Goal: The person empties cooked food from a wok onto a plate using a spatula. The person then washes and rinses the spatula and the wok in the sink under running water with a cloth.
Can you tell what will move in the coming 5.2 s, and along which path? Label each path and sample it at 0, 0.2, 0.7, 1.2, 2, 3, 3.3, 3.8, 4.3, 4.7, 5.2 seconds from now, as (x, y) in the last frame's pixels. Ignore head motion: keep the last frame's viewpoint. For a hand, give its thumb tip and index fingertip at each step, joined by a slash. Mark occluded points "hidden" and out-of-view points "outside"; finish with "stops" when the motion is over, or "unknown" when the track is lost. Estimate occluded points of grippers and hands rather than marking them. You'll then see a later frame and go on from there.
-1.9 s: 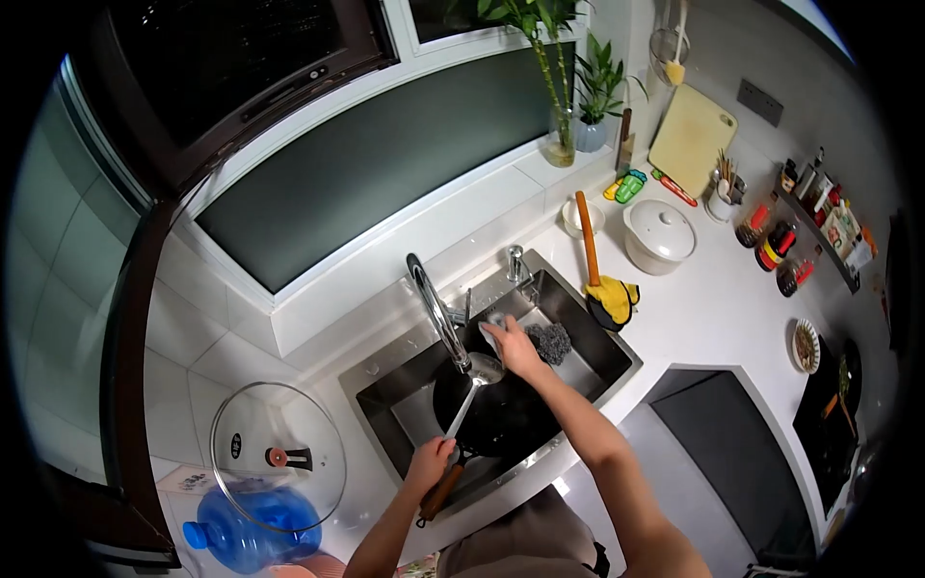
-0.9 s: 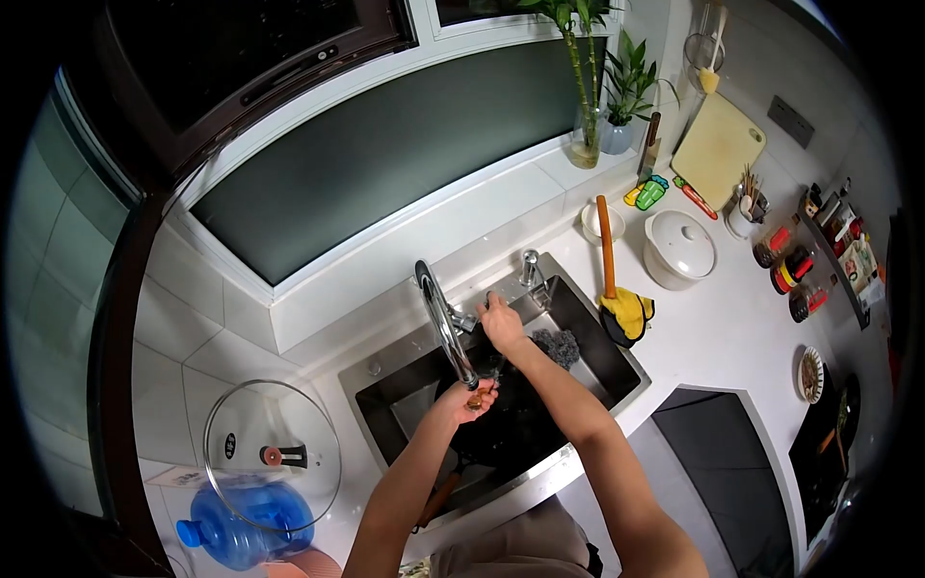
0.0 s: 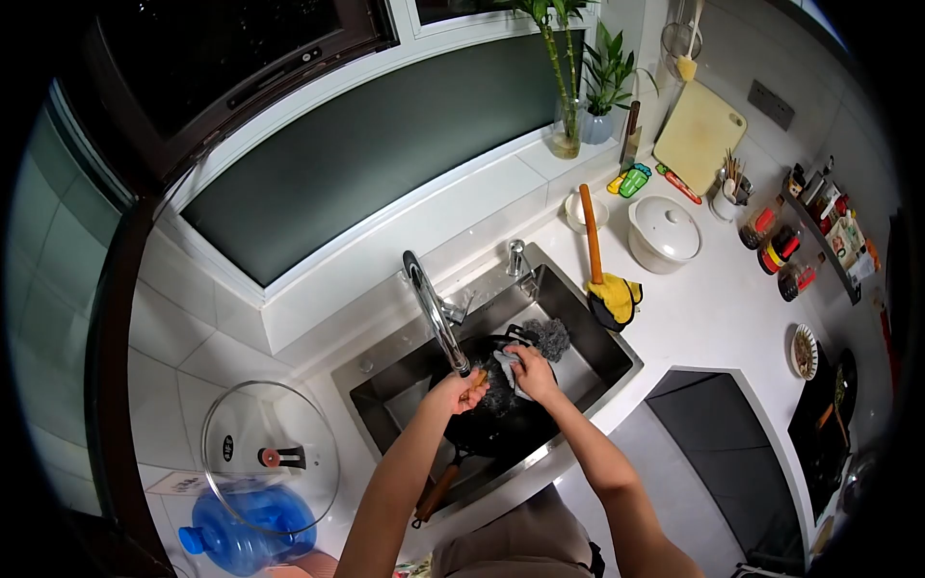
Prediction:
metal spatula with wooden handle: (478, 380) (476, 382) (491, 381) (469, 387) (457, 420) (454, 434) (443, 443) (422, 433) (473, 405) (496, 382) (486, 387)
small grey cloth: (507, 367) (508, 369) (528, 392) (516, 397) (479, 394) (473, 389) (461, 394) (456, 393) (512, 390) (565, 378) (549, 367)
left hand: (484, 374)/(484, 382) (485, 376)/(484, 383) (501, 358)/(502, 366) (467, 387)/(471, 400) (459, 428)/(454, 443) (441, 466)/(437, 480) (432, 468)/(434, 483) (415, 458)/(426, 470) (477, 396)/(478, 400) (506, 368)/(504, 384) (487, 393)/(483, 398)
right hand: (513, 365)/(510, 349) (514, 368)/(511, 353) (533, 390)/(532, 374) (522, 396)/(520, 380) (484, 409)/(472, 394) (473, 383)/(473, 373) (457, 379)/(460, 378) (444, 375)/(446, 382) (512, 374)/(519, 388) (560, 378)/(562, 368) (547, 378)/(556, 357)

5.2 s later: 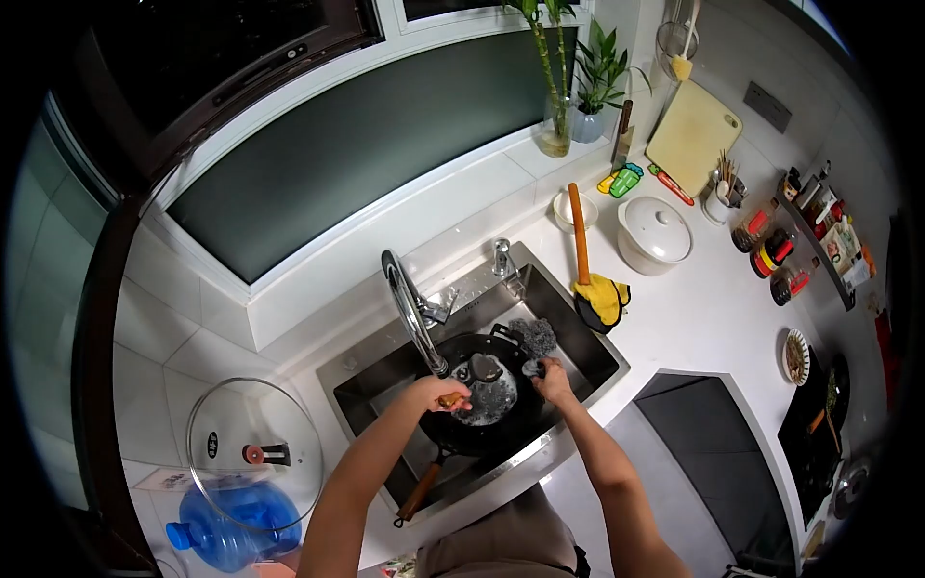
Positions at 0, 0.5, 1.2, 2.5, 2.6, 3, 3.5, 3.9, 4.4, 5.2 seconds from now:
metal spatula with wooden handle: (468, 387) (481, 372) (445, 408) (416, 443) (418, 442) (418, 438) (436, 417) (463, 390) (448, 395) (425, 417)
small grey cloth: (533, 368) (520, 288) stops
left hand: (469, 393)/(465, 398) (482, 374)/(480, 381) (437, 412)/(444, 420) (402, 468)/(412, 464) (402, 467)/(412, 462) (406, 466)/(413, 460) (429, 442)/(417, 434) (463, 388)/(460, 401) (438, 418)/(427, 424) (409, 440)/(397, 441)
right hand: (532, 379)/(541, 358) (524, 280)/(536, 282) (515, 356)/(512, 357) (460, 380)/(458, 383) (458, 380)/(455, 384) (478, 370)/(481, 376) (493, 334)/(486, 331) (520, 357)/(514, 358) (496, 360)/(493, 350) (470, 379)/(469, 372)

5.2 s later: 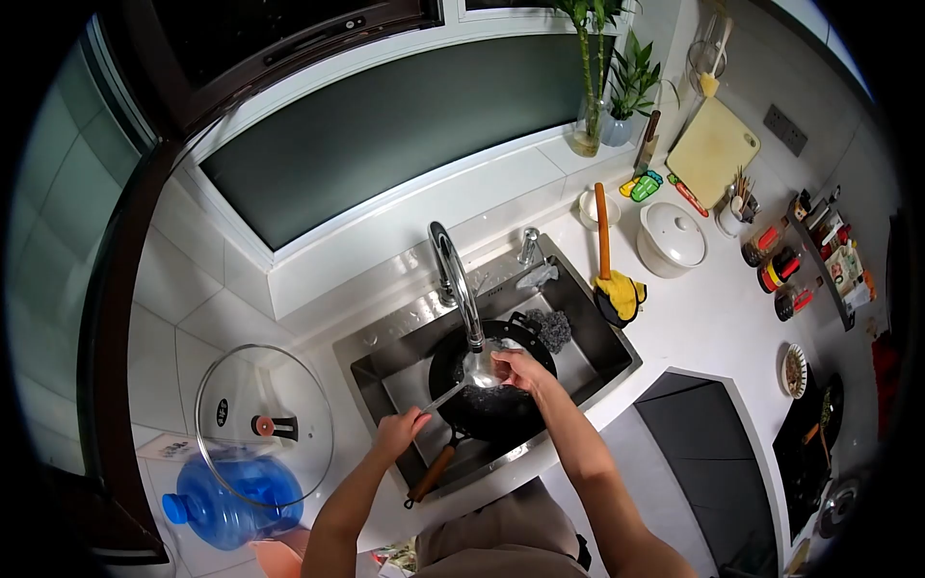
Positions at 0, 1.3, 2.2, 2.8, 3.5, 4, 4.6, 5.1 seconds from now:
metal spatula with wooden handle: (445, 396) (525, 333) (490, 373) (540, 369) (696, 320) stops
black wok with wooden handle: (493, 381) (493, 381) (493, 381) (493, 381) (493, 381) (492, 380) (492, 375) (505, 367)
steel wool scrubber: (549, 328) (549, 328) (549, 328) (549, 328) (549, 328) (549, 328) (550, 324) (554, 347)
left hand: (429, 419)/(416, 419) (507, 354)/(497, 353) (464, 412)/(450, 409) (502, 408)/(503, 402) (572, 384)/(562, 379) (457, 449)/(443, 447) (414, 435)/(413, 434) (427, 417)/(421, 408)
right hand: (493, 361)/(491, 355) (578, 280)/(573, 284) (517, 349)/(522, 339) (528, 373)/(534, 379) (688, 319)/(689, 325) (601, 345)/(602, 328) (560, 339)/(551, 320) (557, 365)/(563, 347)

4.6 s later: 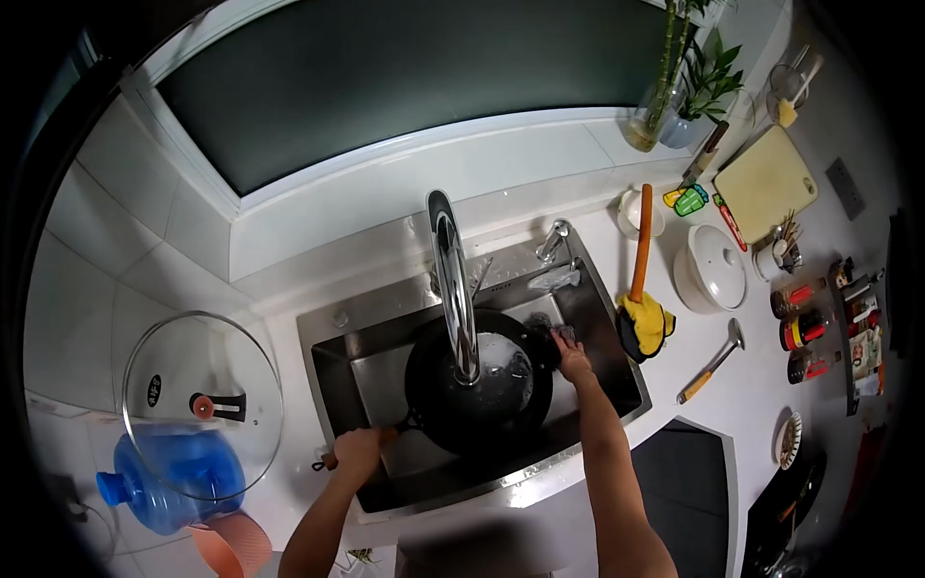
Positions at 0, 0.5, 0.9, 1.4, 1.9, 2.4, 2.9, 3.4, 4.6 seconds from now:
black wok with wooden handle: (478, 383) (496, 377) stops
steel wool scrubber: (556, 335) (560, 371) (528, 363) (457, 337) (501, 421) (533, 371) (490, 407) (480, 363) (499, 384)
left hand: (374, 443)/(373, 440) (392, 424)/(387, 412) (385, 420)/(387, 412) (388, 424)/(390, 417) (390, 426)/(391, 417) (389, 431)/(390, 423) (388, 430)/(394, 411) (389, 432)/(390, 420) (393, 431)/(394, 419)
right hand: (564, 355)/(559, 330) (557, 392)/(569, 371) (519, 391)/(509, 375) (451, 376)/(447, 345) (508, 440)/(493, 419) (525, 398)/(513, 377) (498, 419)/(483, 399) (488, 399)/(477, 375) (490, 398)/(486, 388)

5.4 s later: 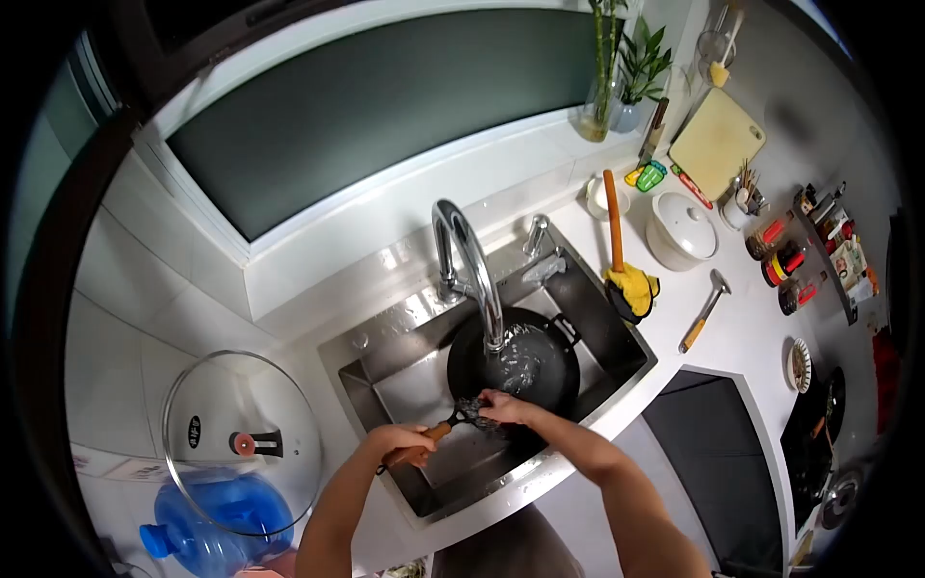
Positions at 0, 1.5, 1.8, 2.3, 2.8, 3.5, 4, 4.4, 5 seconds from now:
black wok with wooden handle: (513, 367) (539, 363) (542, 365) (537, 366) (525, 368) (520, 368) (524, 368) (525, 374) (530, 362)
steel wool scrubber: (476, 410) hidden hidden hidden (558, 363) stops
chrome gooseneck faucet: (473, 260) (473, 260) (473, 260) (473, 265) (406, 279) (408, 281) (408, 279) (420, 280) (444, 277)
left hand: (434, 447)/(431, 443) (450, 404)/(445, 399) (454, 383)/(451, 379) (432, 370)/(419, 356) (431, 352)/(426, 350) (444, 347)/(441, 342) (427, 355)/(415, 345) (420, 376)/(418, 365) (440, 386)/(436, 376)
right hand: (480, 416)/(483, 399) (499, 276)/(497, 270) (501, 283)/(497, 272) (507, 364)/(492, 332) (419, 371)/(423, 354) (423, 376)/(427, 357) (419, 375)/(418, 354) (428, 374)/(434, 356) (460, 380)/(469, 359)

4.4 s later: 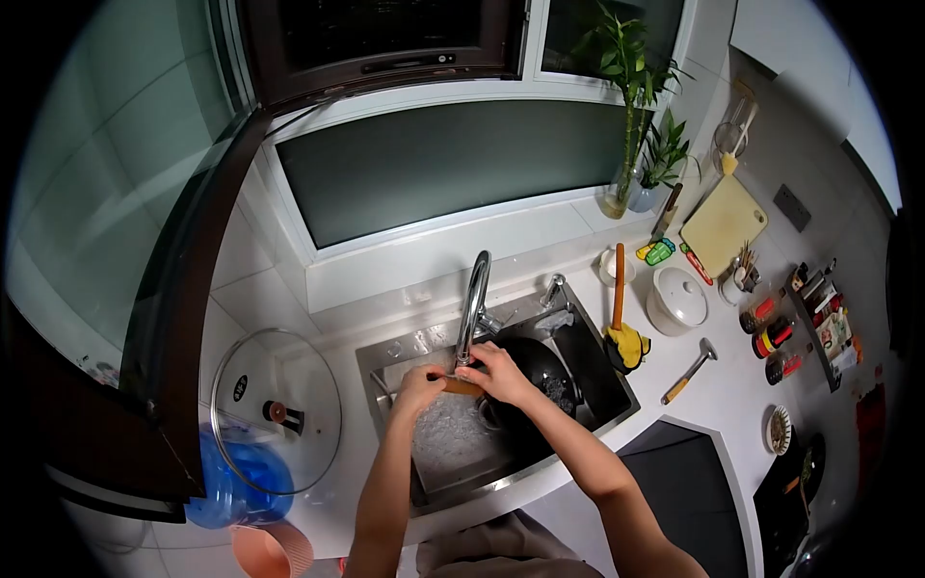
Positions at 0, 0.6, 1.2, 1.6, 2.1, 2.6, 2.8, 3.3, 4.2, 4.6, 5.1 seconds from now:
steel wool scrubber: (552, 390) (552, 390) (552, 390) (552, 390) (535, 398) (524, 403) (526, 427) (499, 442) (559, 410) (532, 400) (481, 423)
chrome gooseneck faucet: (474, 299) (490, 299) (475, 296) (478, 301) (521, 292) stops
left hand: (448, 379)/(446, 372) (456, 397)/(454, 389) (475, 396)/(474, 382) (473, 388)/(476, 376) (450, 430)/(447, 424) (450, 447)/(446, 444) (441, 445)/(440, 440) (433, 432)/(433, 430) stops
right hand: (460, 372)/(466, 360) (483, 379)/(491, 366) (463, 375)/(468, 361) (469, 377)/(476, 364) (553, 372)/(551, 355) (518, 418)/(520, 408) (525, 434)/(524, 431) (496, 439)/(493, 430) (532, 415)/(529, 405) (521, 420)/(520, 408) (481, 422)/(483, 412)

